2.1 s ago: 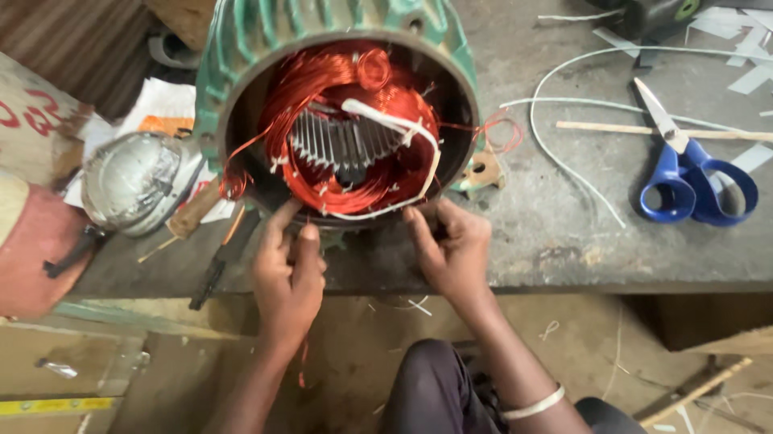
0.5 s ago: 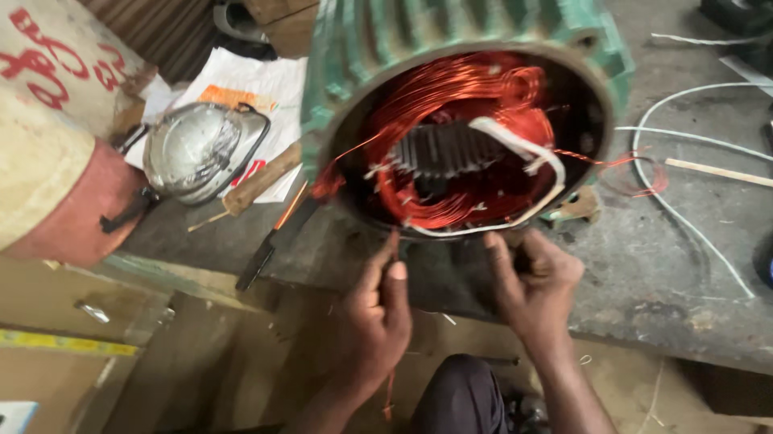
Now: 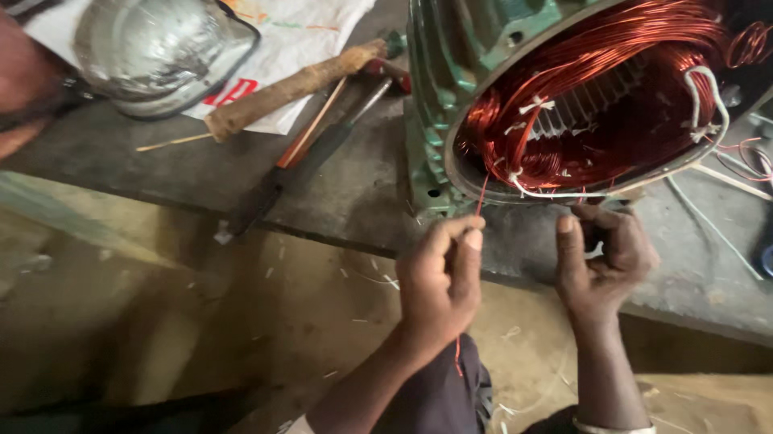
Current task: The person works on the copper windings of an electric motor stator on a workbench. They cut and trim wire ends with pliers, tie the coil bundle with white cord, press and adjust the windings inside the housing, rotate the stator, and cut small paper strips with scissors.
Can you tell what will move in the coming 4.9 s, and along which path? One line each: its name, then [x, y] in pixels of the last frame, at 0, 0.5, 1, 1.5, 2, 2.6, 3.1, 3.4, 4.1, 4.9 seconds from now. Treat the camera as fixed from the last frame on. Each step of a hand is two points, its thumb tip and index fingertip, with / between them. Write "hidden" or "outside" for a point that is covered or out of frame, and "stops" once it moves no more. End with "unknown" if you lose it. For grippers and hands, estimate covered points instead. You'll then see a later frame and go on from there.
left hand: [475, 231]/[477, 221] [469, 243]/[466, 228] [494, 281]/[490, 252] [499, 291]/[499, 274] [496, 241]/[493, 199] [518, 235]/[515, 197] [506, 227]/[525, 179] [525, 217]/[532, 175] [522, 218]/[535, 174] [523, 196]/[520, 185]
right hand: [567, 218]/[578, 216] [527, 180]/[567, 136] [537, 169]/[591, 132] [540, 178]/[590, 133] [575, 182]/[558, 160] [554, 167]/[538, 145] [555, 166]/[544, 152] [556, 167]/[544, 147] [585, 165]/[571, 151] [566, 152]/[569, 131]

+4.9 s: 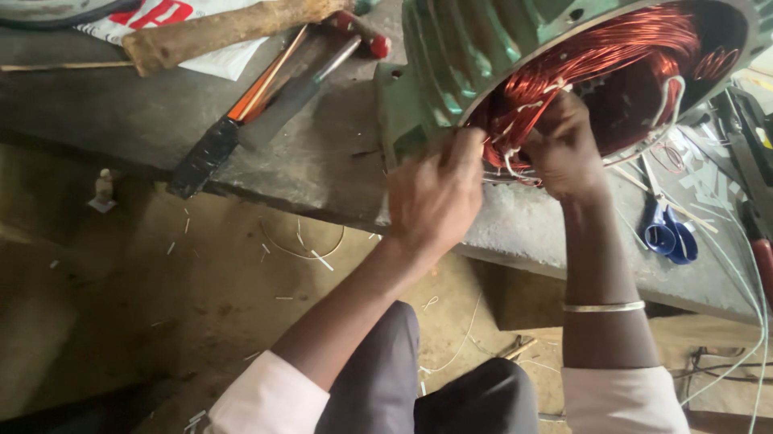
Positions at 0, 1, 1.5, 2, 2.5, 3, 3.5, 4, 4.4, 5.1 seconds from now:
left hand: [476, 154]/[475, 143] [462, 160]/[475, 136] [437, 150]/[427, 133] [424, 137]/[413, 116] [394, 127]/[400, 137] [414, 138]/[401, 140] [397, 124]/[394, 143] [381, 128]/[382, 138] [375, 129]/[382, 146] [397, 139]/[394, 138]
right hand: [504, 122]/[509, 103] [488, 122]/[489, 120] [477, 129]/[472, 114] [476, 131]/[467, 106] [455, 147]/[440, 124] [450, 140]/[433, 115] [444, 148]/[440, 112] [436, 145]/[435, 111] [436, 142]/[431, 116] [447, 140]/[446, 108]

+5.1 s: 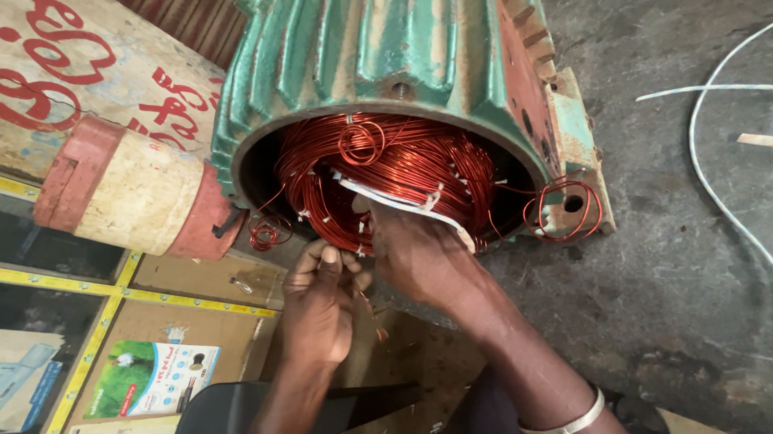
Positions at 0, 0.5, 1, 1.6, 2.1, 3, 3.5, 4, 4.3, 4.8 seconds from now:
left hand: [330, 251]/[338, 246] [336, 243]/[331, 242] [332, 240]/[325, 244] [347, 253]/[342, 249] [342, 243]/[330, 242] [366, 266]/[361, 253] [334, 257]/[342, 243] [331, 252]/[329, 238] [321, 249]/[322, 239] [329, 283]/[327, 271]
right hand: [383, 233]/[366, 206] [378, 233]/[363, 211] [378, 237]/[365, 206] [375, 237]/[358, 215] [372, 235]/[359, 218] [369, 224]/[373, 210] [368, 206]/[369, 190] [372, 198]/[377, 185] [359, 230]/[343, 202] [413, 201]/[411, 183]

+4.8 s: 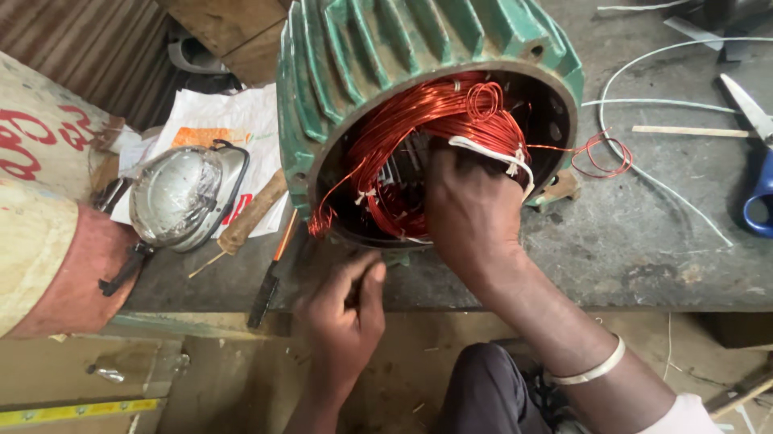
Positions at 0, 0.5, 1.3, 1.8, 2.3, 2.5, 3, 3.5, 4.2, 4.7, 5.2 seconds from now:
left hand: [376, 265]/[371, 252] [414, 246]/[418, 210] [354, 228]/[361, 205] [365, 253]/[385, 218] [332, 162]/[309, 130] [323, 251]/[281, 208] [346, 222]/[343, 191] [383, 271]/[371, 251] [432, 308]/[442, 288] [484, 296]/[483, 229] [493, 277]/[487, 232]
right hand: [444, 177]/[443, 160] [470, 231]/[470, 223] [432, 256]/[425, 230] [488, 260]/[493, 237] [527, 197]/[543, 180] [612, 227]/[621, 220] [519, 142]/[533, 113] [524, 81]/[552, 99] [517, 260]/[533, 217] [499, 219]/[522, 212] [504, 187]/[522, 210]

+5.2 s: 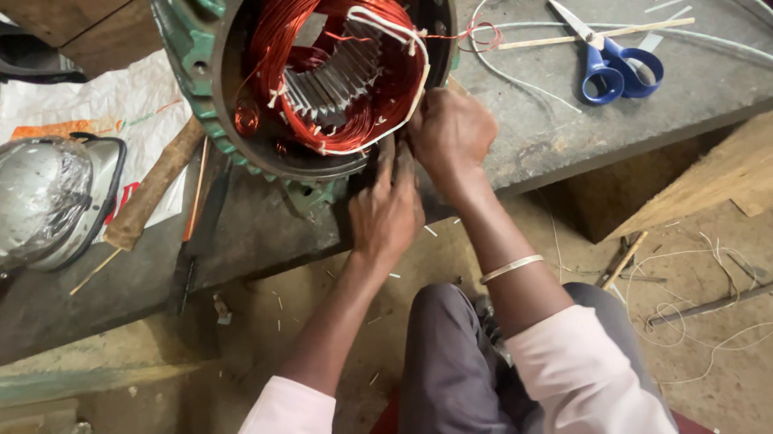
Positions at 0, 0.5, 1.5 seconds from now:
left hand: [413, 184]/[400, 141] [377, 141]/[347, 93] [268, 182]/[246, 147]
right hand: [405, 82]/[424, 106] [470, 104]/[488, 96] [492, 64]/[510, 63]

